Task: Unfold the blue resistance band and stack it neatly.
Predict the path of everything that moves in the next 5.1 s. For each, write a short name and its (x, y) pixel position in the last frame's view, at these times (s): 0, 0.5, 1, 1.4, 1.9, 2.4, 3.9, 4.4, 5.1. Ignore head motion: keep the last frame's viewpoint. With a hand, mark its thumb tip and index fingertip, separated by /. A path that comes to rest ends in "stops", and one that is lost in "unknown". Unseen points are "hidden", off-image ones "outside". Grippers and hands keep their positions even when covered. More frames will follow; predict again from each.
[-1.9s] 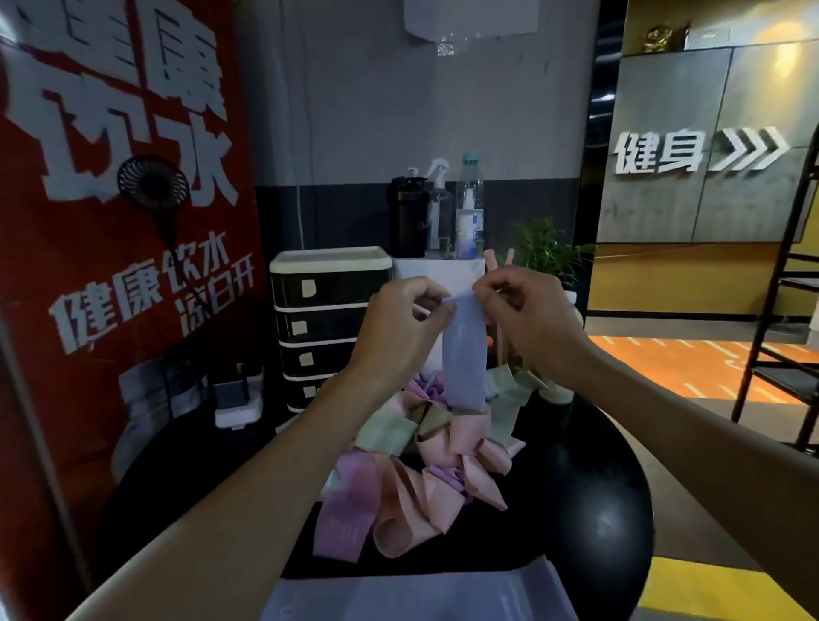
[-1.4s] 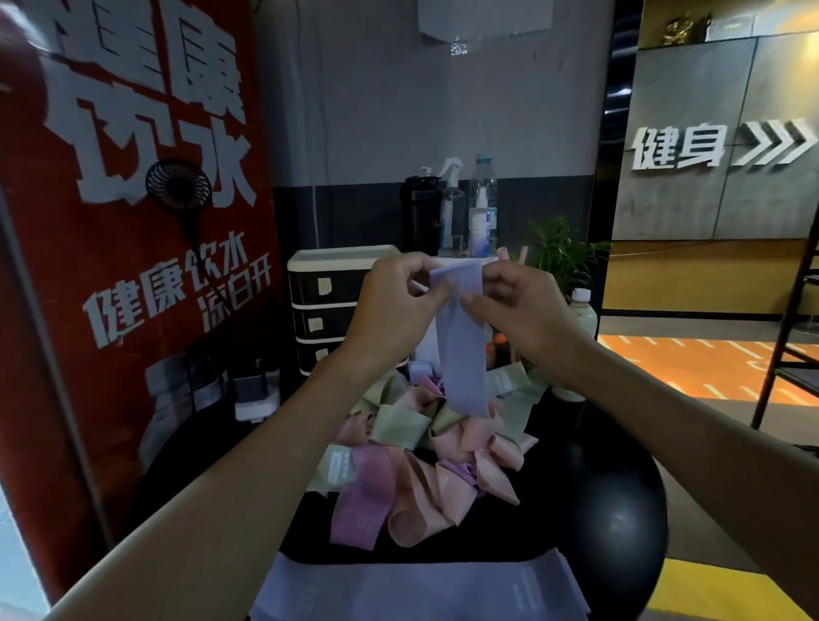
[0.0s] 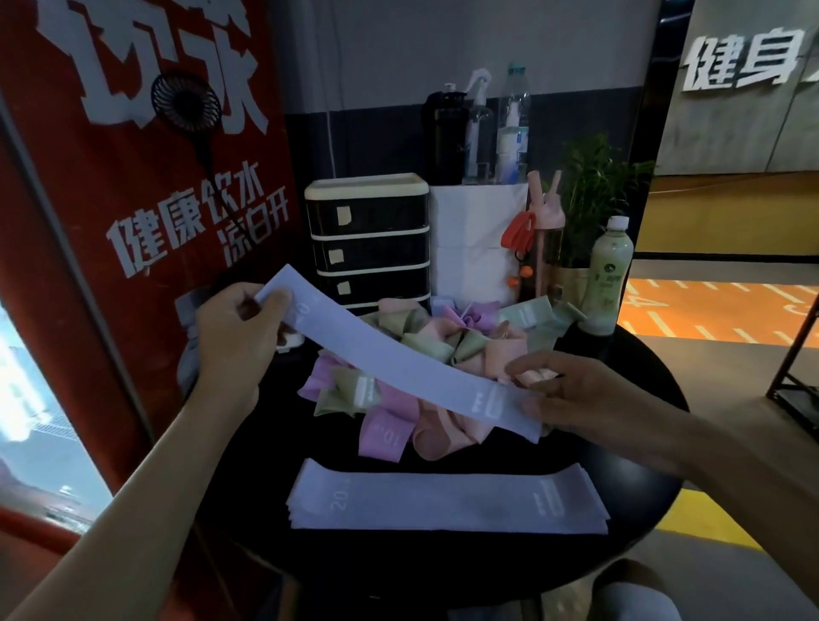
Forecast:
blue resistance band: (394, 364) (439, 470) (442, 492) stops
blue resistance band: (443, 307) (443, 307) (443, 307) (443, 307) (443, 307) (443, 307) (474, 260) (468, 255) (459, 297)
pile of pink, green and purple bands: (435, 365) (435, 365) (435, 365) (435, 365) (435, 365) (447, 374) (434, 382) stops
left hand: (280, 290)/(286, 298) (298, 445)/(291, 457) (308, 473)/(301, 481) (315, 483)/(312, 459) (329, 489)/(321, 459) (441, 355)/(433, 335) (476, 267)/(464, 232) (455, 190)/(471, 184) (444, 193)/(446, 197)
right hand: (521, 409)/(505, 384) (573, 453)/(580, 436) (579, 469)/(575, 463) (578, 472)/(574, 470) (566, 493)/(561, 473) (542, 385)/(539, 389) (497, 228)/(483, 215) (492, 205)/(482, 178) (457, 241)/(455, 227)

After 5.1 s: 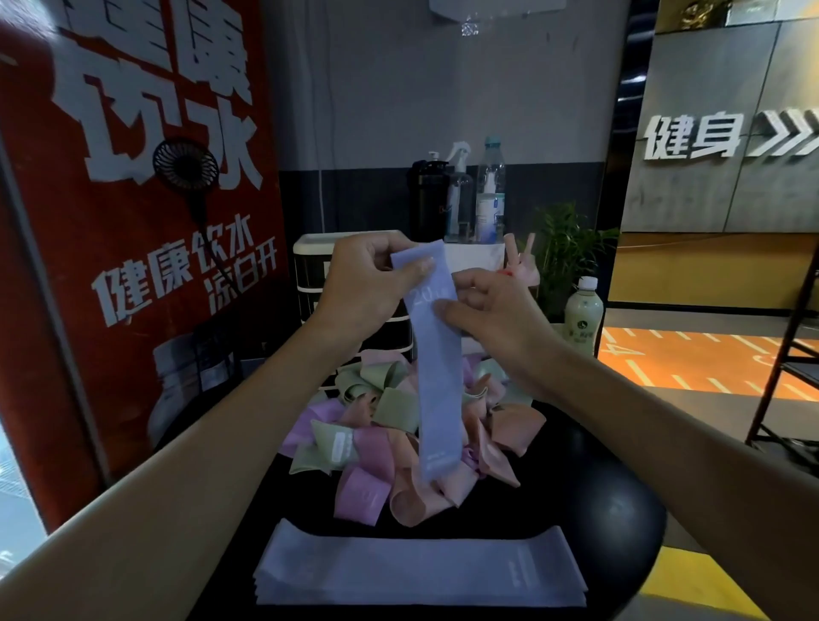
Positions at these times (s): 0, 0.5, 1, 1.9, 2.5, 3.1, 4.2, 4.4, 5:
blue resistance band: (436, 359) (384, 380) (385, 449) (424, 564) (425, 564) hidden hidden hidden hidden
left hand: (423, 262)/(425, 265) (316, 281)/(317, 285) (263, 383)/(263, 386) (295, 534)/(290, 533) (341, 470)/(337, 456) (397, 425)/(387, 393) (408, 354)/(407, 330) (429, 411)/(428, 404) (387, 384)/(393, 347)
right hand: (435, 306)/(433, 291) (424, 429)/(421, 391) (501, 481)/(490, 450) (547, 539)/(548, 528) (503, 492)/(511, 475) (400, 414)/(407, 400) (419, 409)/(410, 375) (463, 364)/(470, 356) (398, 388)/(397, 371)

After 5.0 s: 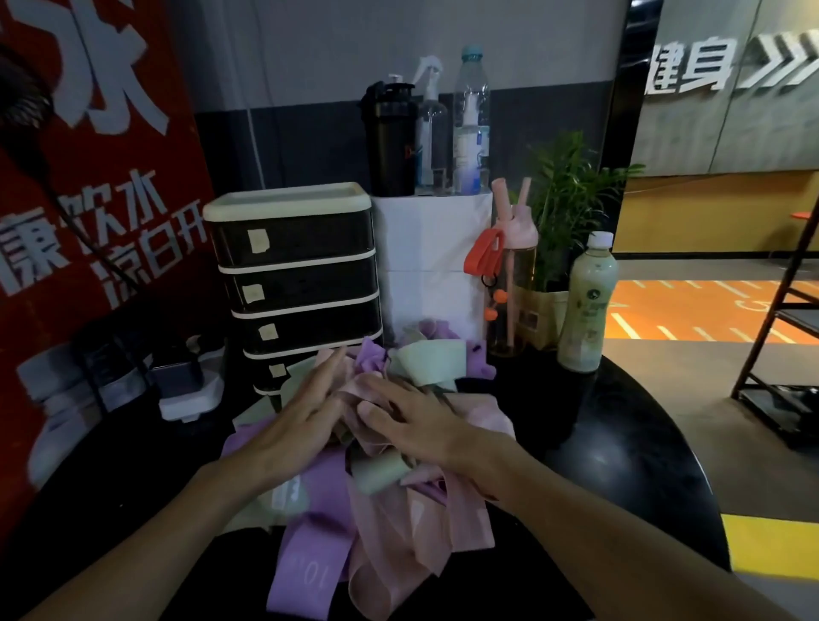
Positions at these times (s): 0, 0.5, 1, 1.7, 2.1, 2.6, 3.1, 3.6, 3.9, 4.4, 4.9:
stack of blue resistance bands: outside outside outside outside outside outside outside outside outside outside (174, 528)
pile of pink, green and purple bands: (384, 455) (394, 455) (373, 493) stops
left hand: (346, 394)/(351, 343) (349, 428)/(359, 418) outside/(295, 618) outside outside outside outside outside/(190, 584) outside/(152, 551) (215, 571)/(163, 382) (45, 506)/(91, 472)
right hand: (358, 402)/(360, 371) (422, 391)/(427, 354) (488, 590)/(476, 546) outside outside outside/(522, 582) outside/(538, 586) outside outside (206, 614)/(233, 542) (44, 362)/(56, 335)

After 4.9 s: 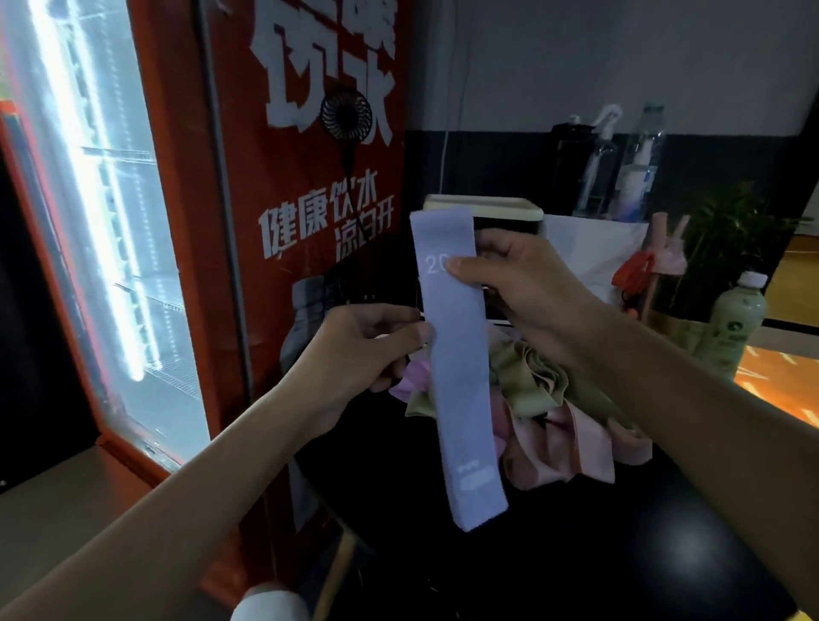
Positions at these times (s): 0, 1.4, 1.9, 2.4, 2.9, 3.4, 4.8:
stack of blue resistance bands: (459, 365) (381, 448) (383, 456) (382, 457) (380, 459) (372, 458) (398, 457)
left hand: (425, 328)/(429, 325) (336, 416)/(345, 424) (369, 405)/(366, 391) (375, 411)/(378, 398) (375, 419)/(382, 412) (359, 424)/(369, 395) (375, 475)/(383, 400)
right hand: (447, 261)/(442, 252) (374, 409)/(372, 408) (374, 421)/(375, 428) (382, 449)/(393, 465) (353, 466)/(381, 464) (350, 469)/(372, 457) (400, 489)/(393, 426)

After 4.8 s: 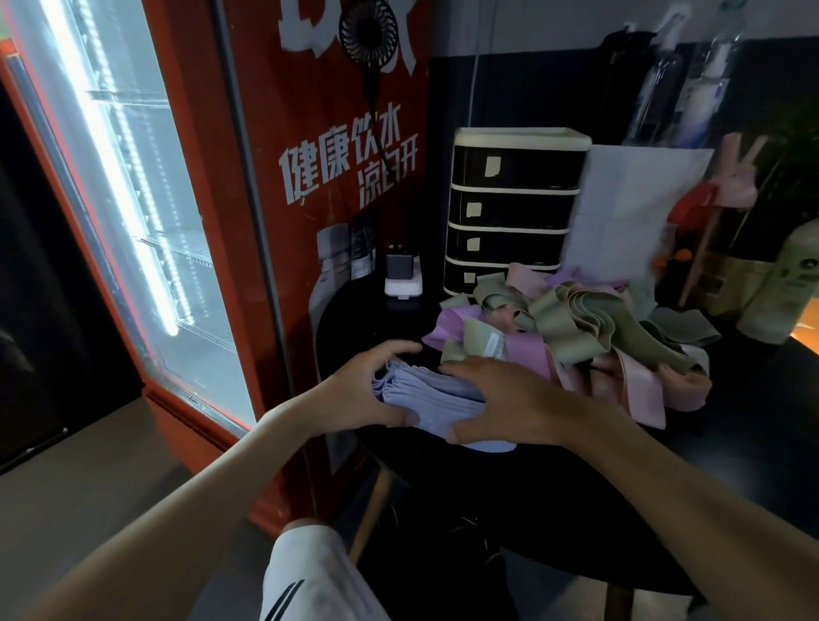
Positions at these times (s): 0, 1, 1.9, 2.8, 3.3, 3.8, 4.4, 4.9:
stack of blue resistance bands: (439, 403) (438, 399) (451, 405) (461, 410) (469, 412) (463, 384) (396, 326) (372, 313)
left hand: (415, 420)/(421, 347) (398, 416)/(406, 352) (414, 428)/(428, 365) (422, 427)/(437, 385) (432, 423)/(446, 381) (435, 378)/(425, 330) (387, 285)/(370, 279) (368, 284)/(356, 277)
right hand: (443, 434)/(432, 373) (461, 428)/(463, 378) (467, 435)/(496, 408) (484, 443)/(515, 418) (489, 439)/(531, 420) (491, 402)/(499, 361) (399, 332)/(404, 346) (374, 322)/(393, 319)

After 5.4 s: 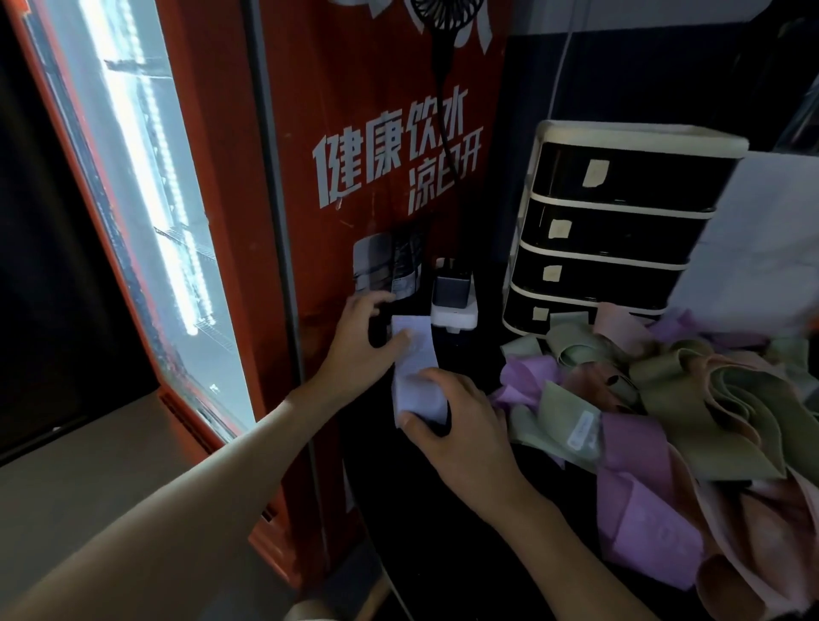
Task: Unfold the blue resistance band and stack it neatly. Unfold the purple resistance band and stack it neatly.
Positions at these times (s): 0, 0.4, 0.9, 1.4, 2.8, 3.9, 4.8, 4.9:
stack of blue resistance bands: (417, 369) (417, 368) (417, 374) (441, 380) stops
purple resistance band: (644, 499) (644, 499) (644, 499) hidden (702, 556) outside outside outside
left hand: (409, 331)/(396, 302) (409, 356)/(410, 337) (406, 378)/(415, 362) (494, 411)/(503, 401) (644, 547)/(653, 529) (763, 306)/(767, 304) outside outside
right hand: (400, 414)/(415, 370) (397, 414)/(419, 368) (393, 414)/(418, 366) (566, 495)/(568, 442) (695, 602)/(689, 567) outside outside outside

